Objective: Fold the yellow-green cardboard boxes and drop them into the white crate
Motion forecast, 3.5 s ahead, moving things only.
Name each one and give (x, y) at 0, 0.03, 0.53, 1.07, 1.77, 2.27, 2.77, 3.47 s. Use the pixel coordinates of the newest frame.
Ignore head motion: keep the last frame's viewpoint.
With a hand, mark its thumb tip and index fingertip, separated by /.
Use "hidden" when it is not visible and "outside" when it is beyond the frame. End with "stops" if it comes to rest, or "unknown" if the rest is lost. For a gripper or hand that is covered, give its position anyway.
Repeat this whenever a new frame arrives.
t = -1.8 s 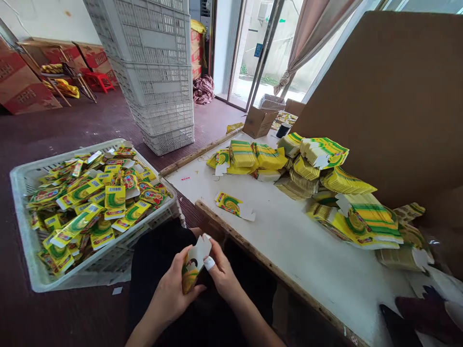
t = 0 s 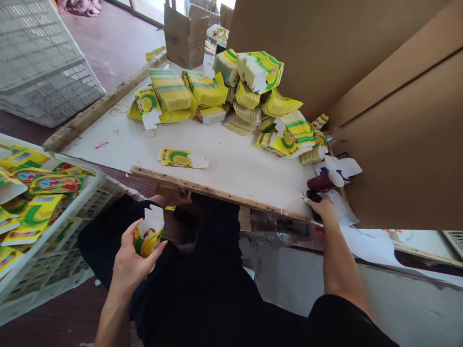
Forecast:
yellow-green cardboard box: (148, 234) (148, 234) (145, 235) (145, 237) (142, 243) (146, 241) (152, 237) (150, 234)
left hand: (163, 239)/(142, 220) (163, 239)/(141, 219) (161, 239)/(138, 221) (160, 240)/(137, 222) (158, 247)/(132, 236) (160, 243)/(142, 228) (158, 248)/(150, 229) (142, 241)/(126, 243)
right hand: (304, 200)/(317, 198) (304, 200)/(317, 198) (307, 201)/(320, 198) (307, 200)/(320, 195) (139, 238)/(128, 241) (153, 240)/(134, 232) (164, 236)/(157, 238) (169, 233)/(158, 236)

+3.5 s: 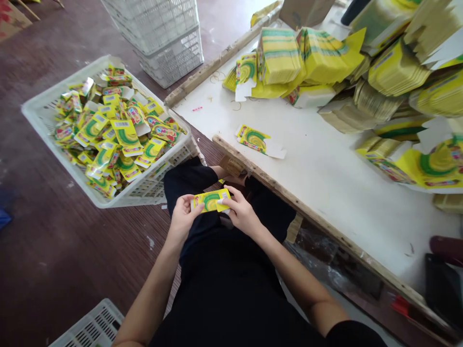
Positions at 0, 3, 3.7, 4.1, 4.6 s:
yellow-green cardboard box: (257, 141) (194, 177) (215, 182) (221, 190) (214, 200)
left hand: (204, 204)/(192, 197) (177, 193)/(191, 163) (185, 184)/(202, 171) (225, 208)/(219, 179) (221, 212)/(219, 185)
right hand: (224, 207)/(215, 205) (212, 187)/(219, 170) (230, 183)/(228, 188) (230, 194)/(235, 168) (215, 207)/(205, 185)

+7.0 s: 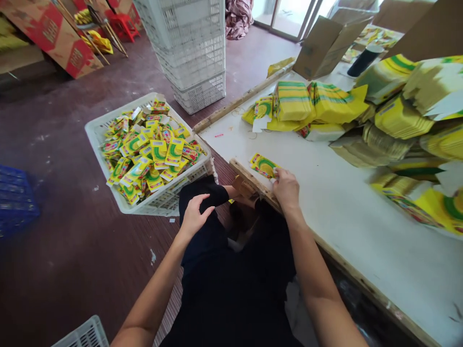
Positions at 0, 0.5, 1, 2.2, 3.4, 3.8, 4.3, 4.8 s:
yellow-green cardboard box: (265, 167) (264, 166) (206, 209) (236, 229) (246, 269) (247, 261) (173, 185) (120, 174)
left hand: (211, 206)/(210, 196) (222, 216)/(223, 206) (203, 212)/(218, 193) (240, 242)/(237, 214) (241, 275)/(244, 238) (242, 266)/(245, 235) (185, 195)/(173, 173) (151, 171)/(118, 158)
right hand: (277, 180)/(272, 171) (276, 179)/(272, 167) (225, 217)/(231, 198) (240, 223)/(243, 201) (244, 271)/(234, 268) (241, 265)/(237, 248) (251, 243)/(247, 229) (240, 232)/(234, 226)

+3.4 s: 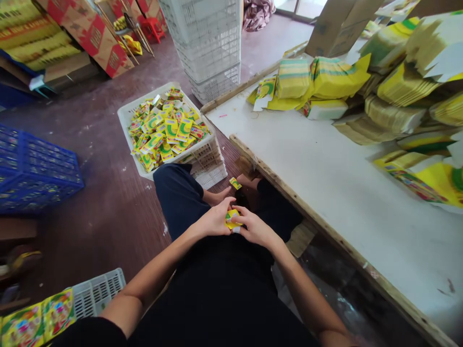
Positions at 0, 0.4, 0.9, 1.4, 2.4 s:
yellow-green cardboard box: (233, 219) (234, 213) (180, 150) (141, 142) (132, 133)
left hand: (231, 230)/(238, 202) (233, 224)/(239, 200) (189, 161)/(181, 142) (164, 140)/(140, 130) (169, 144)/(154, 137)
right hand: (234, 228)/(226, 224) (232, 222)/(230, 209) (244, 208)/(242, 197) (236, 199)/(231, 194) (246, 151)/(251, 140)

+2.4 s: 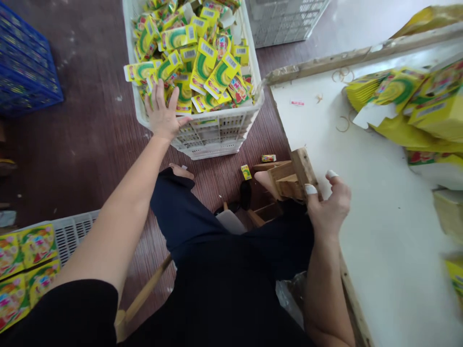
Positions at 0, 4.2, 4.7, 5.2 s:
pair of folded yellow-green boxes: (247, 172) (249, 167) (248, 166) (239, 164)
left hand: (199, 115)/(177, 88) (180, 161)/(180, 164) unknown
right hand: (308, 181)/(324, 170) (248, 171)/(250, 171) (244, 172)/(252, 167) (234, 167)/(244, 164)

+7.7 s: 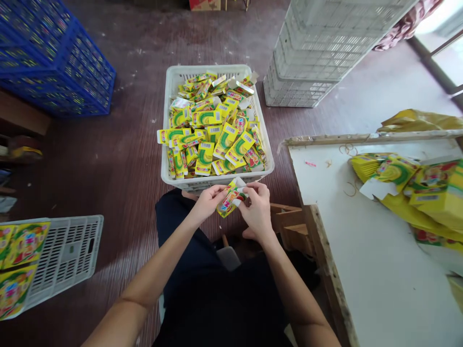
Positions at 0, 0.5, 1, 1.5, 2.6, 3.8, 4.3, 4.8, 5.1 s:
yellow-green cardboard box: (174, 136) (174, 136) (174, 136) (174, 136) (174, 136) (174, 136) (174, 136) (195, 135) (195, 135)
pair of folded yellow-green boxes: (231, 198) (234, 198) (236, 198) (243, 207) (237, 207) (235, 205) (245, 126) stops
left hand: (231, 191)/(233, 190) (235, 201)/(234, 193) (236, 201)/(237, 194) (242, 213)/(245, 202) (240, 209)/(239, 202) (235, 206)/(230, 204) (173, 151)/(158, 143) (184, 132)/(176, 123) (182, 124)/(171, 112)
right hand: (239, 198)/(237, 191) (238, 201)/(246, 203) (243, 204)/(246, 200) (245, 216)/(243, 221) (241, 213)/(243, 214) (244, 215)/(247, 205) (247, 127)/(256, 118) (262, 141)/(264, 128) (261, 136)/(266, 127)

